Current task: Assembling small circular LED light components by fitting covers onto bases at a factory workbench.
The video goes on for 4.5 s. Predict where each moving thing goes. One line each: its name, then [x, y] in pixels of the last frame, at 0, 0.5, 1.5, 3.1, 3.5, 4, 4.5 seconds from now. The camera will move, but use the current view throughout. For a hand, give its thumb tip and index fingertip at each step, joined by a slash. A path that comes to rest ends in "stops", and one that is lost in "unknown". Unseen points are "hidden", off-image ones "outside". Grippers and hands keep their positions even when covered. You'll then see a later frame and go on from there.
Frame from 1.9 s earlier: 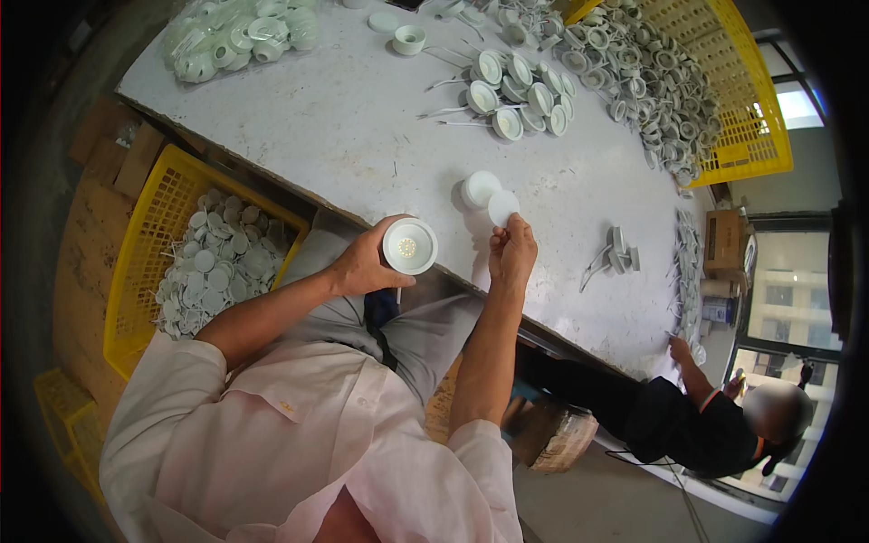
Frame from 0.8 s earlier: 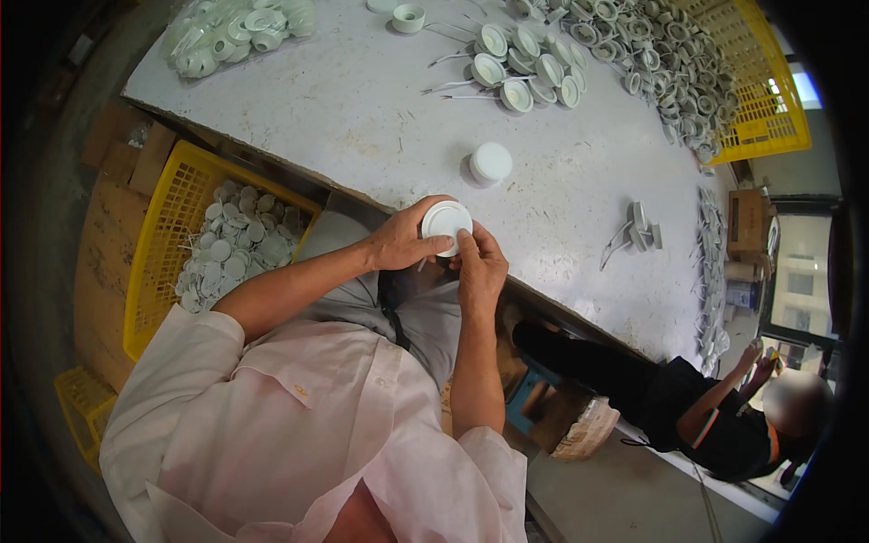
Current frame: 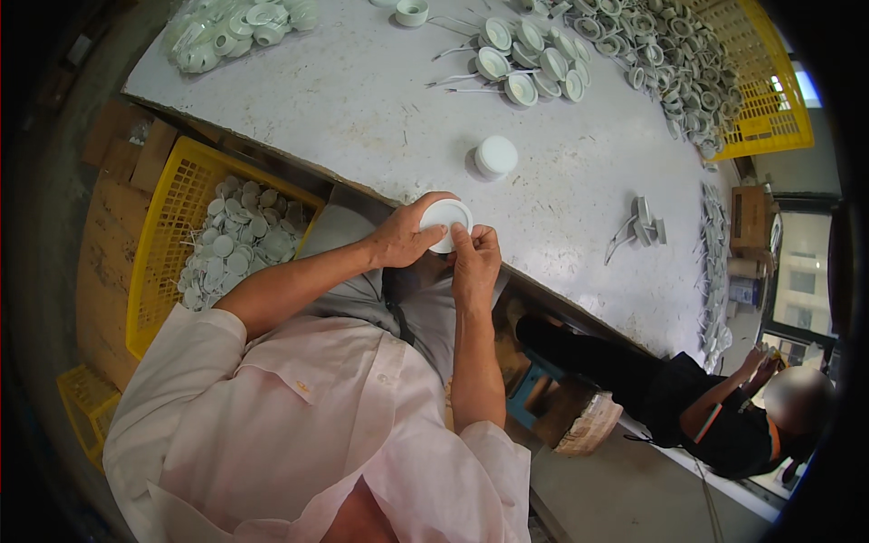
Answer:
white round LED housing with wire: [445, 225] [302, 189] hidden hidden hidden hidden hidden
white round diffuser cover: [445, 224] [304, 188] hidden hidden hidden hidden hidden
white round LED housing with wire: [644, 232] [644, 232] [546, 228] [409, 196] [408, 201] [428, 206] [445, 217]
white round diffuser cover: [498, 153] [498, 153] [498, 153] [499, 157] [519, 166] [518, 205] [446, 216]
left hand: [441, 229]/[453, 199] [307, 181]/[311, 164] [397, 256]/[405, 216] [429, 234]/[426, 169] [426, 236]/[423, 175] [438, 240]/[441, 182] [445, 232]/[454, 192]
right hand: [459, 224]/[468, 233] [595, 231]/[595, 235] [519, 255]/[522, 256] [523, 161]/[518, 173] [538, 171]/[535, 175] [525, 211]/[527, 208] [460, 218]/[467, 214]

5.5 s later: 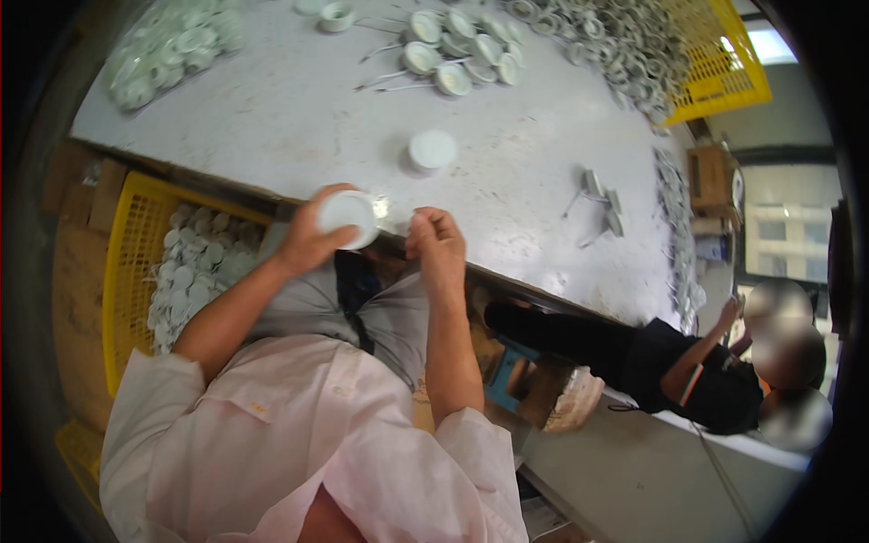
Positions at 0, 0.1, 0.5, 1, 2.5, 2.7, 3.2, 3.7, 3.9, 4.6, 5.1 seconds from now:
white round LED housing with wire: [346, 220] [313, 216] [188, 248] [178, 277] hidden hidden hidden hidden hidden hidden hidden
white round diffuser cover: [346, 219] [313, 216] [188, 248] [178, 277] hidden hidden hidden hidden hidden hidden hidden
white round LED housing with wire: [612, 223] [612, 223] [612, 223] [583, 223] [352, 196] [348, 215] [338, 215] [370, 222] [381, 224] [388, 232] [381, 235]
white round diffuser cover: [433, 148] [433, 148] [433, 148] [433, 148] [433, 148] [433, 148] [460, 163] [466, 206] [437, 230] [391, 230] [385, 233]
left hand: [347, 226]/[354, 193] [313, 217]/[316, 187] [187, 251]/[185, 238] [172, 287]/[166, 274] [380, 237]/[364, 180] [373, 250]/[363, 194] [367, 250]/[357, 198] [388, 253]/[382, 198] [397, 257]/[395, 196] [398, 240]/[397, 201] [389, 241]/[393, 208]
right hand: [426, 217]/[433, 219] [473, 212]/[474, 213] [596, 243]/[592, 252] [557, 252]/[549, 253] [439, 224]/[441, 222] [462, 159]/[466, 168] [481, 169]/[476, 179] [476, 213]/[479, 214] [454, 228]/[454, 227] [407, 229]/[417, 228] [402, 232]/[418, 242]

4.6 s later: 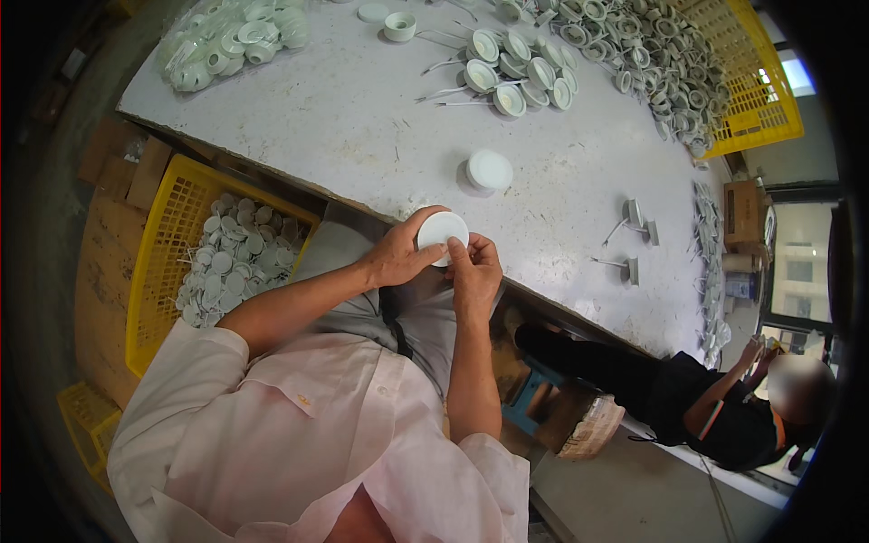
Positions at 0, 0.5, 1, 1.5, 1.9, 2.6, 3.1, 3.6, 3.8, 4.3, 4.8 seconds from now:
white round LED housing with wire: [443, 239] [436, 242] [419, 241] [236, 240] hidden hidden hidden hidden hidden hidden hidden
white round diffuser cover: [443, 238] [436, 240] [422, 236] [237, 240] hidden hidden hidden hidden hidden hidden hidden
white round LED housing with wire: [631, 213] [631, 213] [631, 213] [631, 213] [596, 187] [564, 193] [448, 229] [392, 224] [392, 222] [422, 228] [432, 239]
white round diffuser cover: [490, 170] [490, 170] [490, 170] [490, 170] [490, 170] [490, 170] [490, 170] [496, 172] [509, 184] [485, 228] [435, 235]
left hand: [444, 249]/[445, 211] [434, 249]/[441, 217] [417, 248]/[422, 217] [232, 241]/[227, 229] [196, 288]/[194, 279] [364, 271]/[370, 247] [463, 261]/[452, 199] [417, 256]/[402, 202] [418, 257]/[406, 204] [437, 263]/[432, 203] [439, 250]/[438, 209]
right hand: [452, 240]/[462, 239] [447, 241]/[461, 252] [432, 241]/[442, 249] [610, 232]/[616, 241] [577, 234]/[581, 241] [550, 227]/[547, 232] [448, 267]/[448, 263] [507, 174]/[507, 186] [521, 190]/[516, 199] [498, 233]/[493, 229] [448, 237]/[452, 233]

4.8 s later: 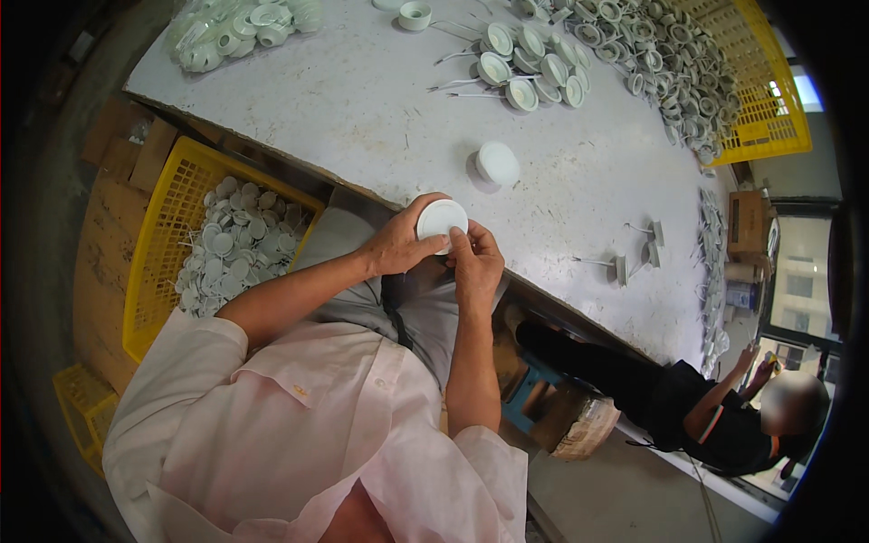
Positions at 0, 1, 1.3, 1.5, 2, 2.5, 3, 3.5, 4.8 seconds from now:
white round LED housing with wire: [443, 227] [438, 231] [321, 202] [256, 212] [215, 245] hidden hidden hidden hidden
white round diffuser cover: [443, 225] [436, 231] [314, 203] [253, 212] [214, 246] hidden hidden hidden hidden
white round LED housing with wire: [619, 270] [619, 270] [619, 270] [628, 264] [595, 218] [420, 199] [388, 202] [377, 199] [424, 222]
white round diffuser cover: [498, 163] [498, 163] [498, 163] [498, 163] [498, 163] [498, 163] [498, 163] [512, 169] [510, 253]
left hand: [446, 240]/[447, 199] [436, 235]/[443, 208] [306, 185]/[317, 178] [249, 201]/[254, 194] [227, 245]/[223, 237] [457, 250]/[452, 185] [437, 237]/[428, 175] [431, 240]/[426, 175] [440, 230]/[450, 189]
right hand: [455, 228]/[460, 224] [451, 233]/[458, 242] [593, 253]/[593, 265] [604, 263]/[605, 274] [581, 260]/[579, 262] [450, 251]/[454, 252] [512, 179]/[519, 183] [522, 172]/[521, 187] [503, 258]/[512, 241]

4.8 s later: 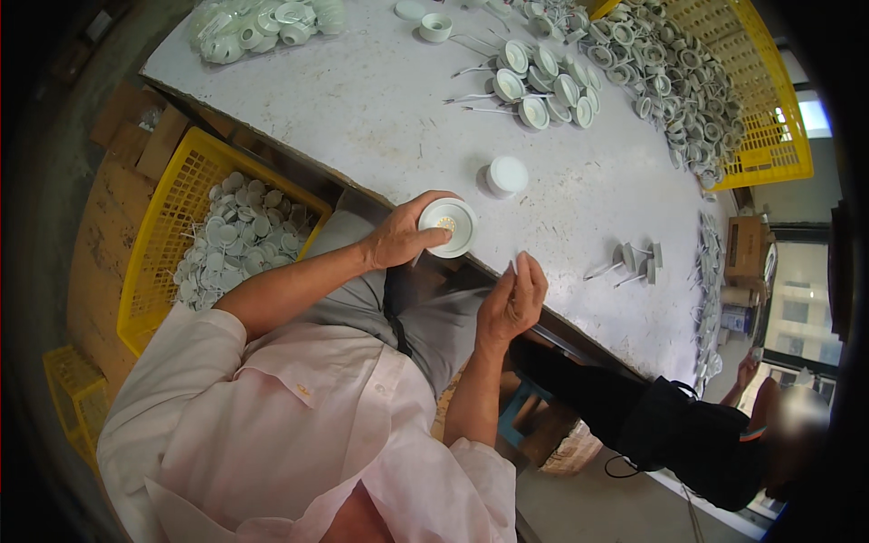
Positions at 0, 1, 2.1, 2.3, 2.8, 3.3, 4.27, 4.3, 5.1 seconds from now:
white round LED housing with wire: [447, 227] [451, 235] [454, 245] [439, 243] [241, 224] hidden hidden hidden hidden
white round diffuser cover: [516, 265] [450, 234] [453, 244] [436, 241] [239, 225] hidden hidden hidden hidden
white round LED housing with wire: [626, 257] [626, 257] [626, 257] [626, 257] [626, 261] [579, 234] [432, 249] [421, 245] [403, 176]
left hand: [449, 239]/[460, 200] [442, 232]/[461, 211] [451, 241]/[464, 225] [431, 252]/[442, 219] [236, 224]/[232, 213] [322, 242]/[327, 227] [434, 273]/[436, 209] [430, 265]/[425, 200] [421, 215]/[410, 156]
right hand: [507, 271]/[518, 254] [447, 270]/[451, 240] [464, 245]/[475, 251] [457, 247]/[467, 249] [604, 271]/[602, 279] [542, 273]/[538, 280] [416, 276]/[409, 280] [414, 274]/[408, 277] [527, 182]/[529, 189]

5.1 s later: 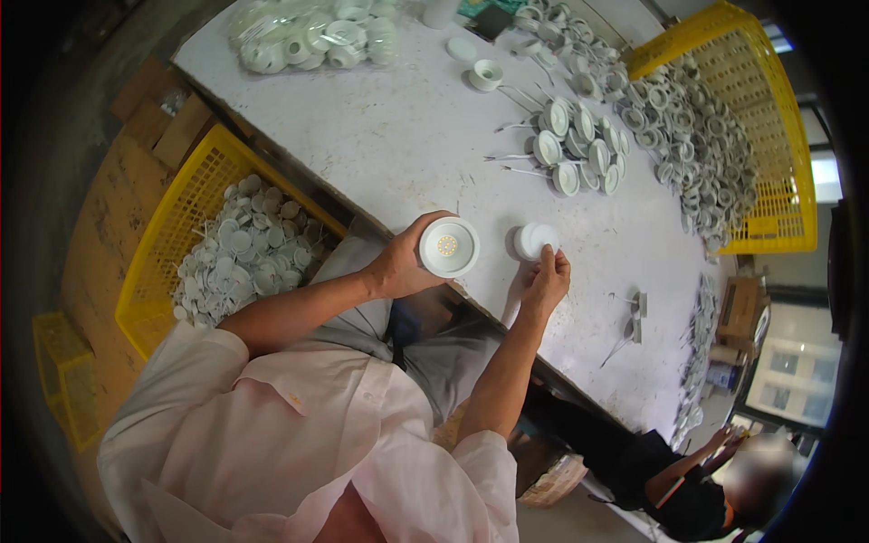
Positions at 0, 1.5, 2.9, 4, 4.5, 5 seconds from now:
white round LED housing with wire: [449, 247] [499, 312] [294, 231] hidden hidden hidden
white round diffuser cover: [540, 242] [493, 301] [284, 227] hidden hidden hidden
white round LED housing with wire: hidden [640, 350] [640, 350] [503, 294] [483, 283] [452, 248]
left hand: [455, 278]/[452, 218] [492, 314]/[496, 272] [280, 217]/[282, 210] [502, 335]/[519, 270] [489, 318]/[502, 264] [464, 287]/[460, 230]
right hand: [551, 247]/[551, 253] [504, 301]/[504, 297] [621, 358]/[625, 365] [494, 327]/[495, 321] [475, 318]/[473, 313] [531, 278]/[539, 275]

